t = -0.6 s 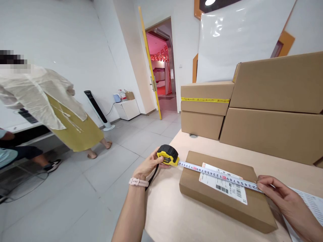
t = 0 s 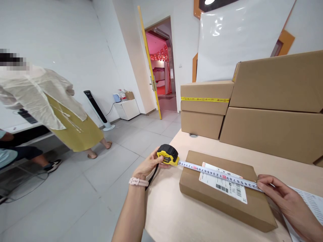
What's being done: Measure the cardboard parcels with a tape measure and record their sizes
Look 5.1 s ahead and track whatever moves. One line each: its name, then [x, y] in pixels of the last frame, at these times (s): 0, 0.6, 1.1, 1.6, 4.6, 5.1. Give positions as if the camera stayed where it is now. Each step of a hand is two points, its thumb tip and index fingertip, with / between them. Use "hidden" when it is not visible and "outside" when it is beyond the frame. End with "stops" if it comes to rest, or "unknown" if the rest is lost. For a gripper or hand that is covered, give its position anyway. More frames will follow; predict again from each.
yellow and black tape measure: [168, 155] [168, 155] [168, 156] [168, 155] [221, 241] outside
right hand: [258, 184]/[259, 186] [258, 184]/[260, 186] [257, 185]/[259, 186] [257, 185]/[259, 186] [219, 158]/[222, 159] [218, 158]/[223, 160]

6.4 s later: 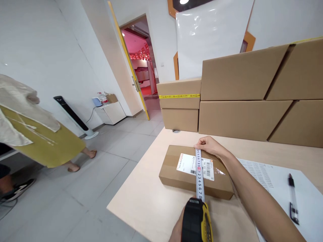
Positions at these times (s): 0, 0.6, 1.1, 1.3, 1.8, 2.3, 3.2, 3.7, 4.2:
yellow and black tape measure: [197, 220] [197, 220] [197, 220] [197, 221] [150, 215] [147, 182] [177, 155] [174, 165] [177, 169]
small cardboard parcel with white label: [196, 171] [196, 171] [196, 171] [196, 171] [196, 171] [196, 170] [198, 140] stops
left hand: [191, 200]/[210, 213] [190, 198]/[212, 211] [190, 197]/[214, 213] [191, 200]/[215, 214] [147, 198]/[153, 175] [143, 184]/[146, 166] [170, 151]/[183, 146] [167, 160]/[177, 150] [166, 164]/[178, 150]
right hand: [192, 147]/[198, 149] [193, 147]/[198, 149] [193, 148]/[198, 149] [193, 147]/[198, 149] [212, 133]/[210, 136] [241, 191]/[235, 171] [215, 144]/[218, 129] [227, 127]/[222, 119] [200, 121]/[199, 129]

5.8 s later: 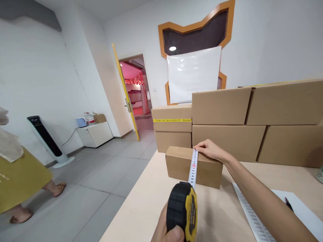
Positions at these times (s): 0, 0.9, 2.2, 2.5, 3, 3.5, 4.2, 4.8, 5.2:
yellow and black tape measure: [182, 212] [183, 213] [184, 215] outside outside outside outside stops
black and clear pen: [289, 204] [289, 204] [289, 204] [289, 204] [289, 204] outside outside outside outside
right hand: [195, 149]/[194, 154] [194, 149]/[194, 154] [194, 147]/[193, 151] [222, 149]/[219, 147] [283, 208]/[295, 214] [294, 217]/[278, 211] [290, 198]/[294, 206] [278, 201]/[294, 213] [278, 204]/[292, 215]

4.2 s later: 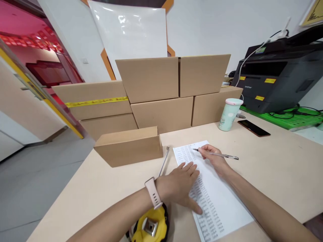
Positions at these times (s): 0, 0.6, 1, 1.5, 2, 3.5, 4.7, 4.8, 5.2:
black and clear pen: [216, 154] [211, 148] stops
left hand: [208, 217]/[200, 170] [202, 200]/[198, 171] [197, 195]/[198, 171] [195, 195]/[197, 172] stops
right hand: [199, 148]/[201, 152] [196, 152]/[202, 156] [196, 154]/[202, 158] stops

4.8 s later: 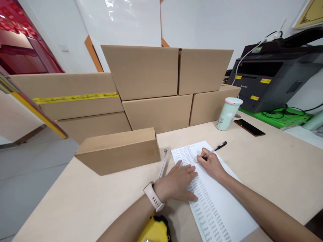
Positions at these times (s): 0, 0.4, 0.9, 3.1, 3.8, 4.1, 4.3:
yellow and black tape measure: [155, 230] [155, 230] [155, 230] hidden [58, 220] [54, 220] outside
small cardboard parcel with white label: [120, 151] [120, 151] [120, 151] [127, 209] [133, 199] stops
black and clear pen: [212, 151] [212, 151] [218, 150] [206, 163] stops
right hand: [199, 156]/[204, 160] [199, 157]/[205, 160] [201, 152]/[205, 156] [167, 216]/[161, 208] [159, 171]/[155, 167] [160, 167]/[160, 171] [161, 166]/[162, 168]

